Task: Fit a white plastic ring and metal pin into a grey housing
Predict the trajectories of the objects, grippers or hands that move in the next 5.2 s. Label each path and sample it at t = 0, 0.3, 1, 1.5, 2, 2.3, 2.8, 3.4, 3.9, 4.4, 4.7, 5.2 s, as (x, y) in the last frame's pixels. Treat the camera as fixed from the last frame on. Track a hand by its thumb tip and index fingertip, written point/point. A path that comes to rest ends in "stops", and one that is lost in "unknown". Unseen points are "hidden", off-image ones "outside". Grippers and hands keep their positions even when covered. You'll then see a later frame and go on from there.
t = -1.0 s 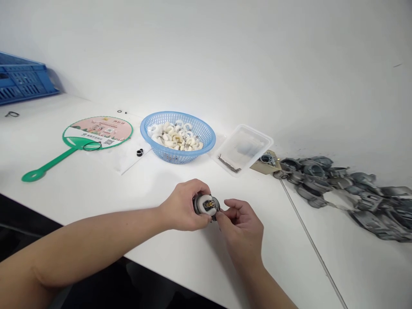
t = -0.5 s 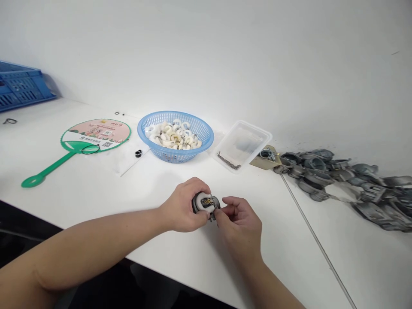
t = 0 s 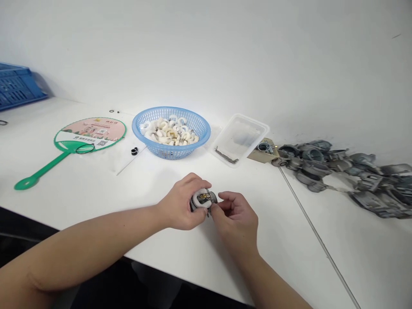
left hand: (201, 210)/(213, 188) (206, 211)/(213, 191) (206, 212)/(212, 191) (207, 210)/(211, 192) (206, 210)/(209, 190) (206, 209)/(209, 188) (206, 210)/(206, 186) (206, 214)/(208, 185) (205, 215)/(210, 185) (203, 215)/(209, 183) (200, 215)/(208, 185) (204, 219)/(209, 185)
right hand: (214, 203)/(218, 197) (215, 204)/(218, 197) (217, 205)/(219, 199) (216, 205)/(219, 201) (215, 203)/(220, 201) (214, 201)/(219, 200) (210, 201)/(219, 192) (210, 207)/(205, 194) (211, 206)/(206, 197) (209, 223)/(210, 188) (205, 220)/(204, 193) (215, 214)/(212, 190)

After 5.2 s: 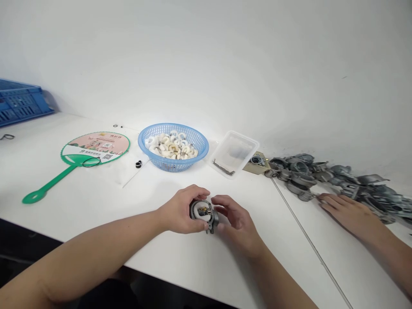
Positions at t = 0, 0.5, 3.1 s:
left hand: (207, 228)/(210, 195) (207, 226)/(210, 197) (199, 209)/(194, 183)
right hand: (217, 223)/(213, 201) (211, 215)/(207, 205) unknown

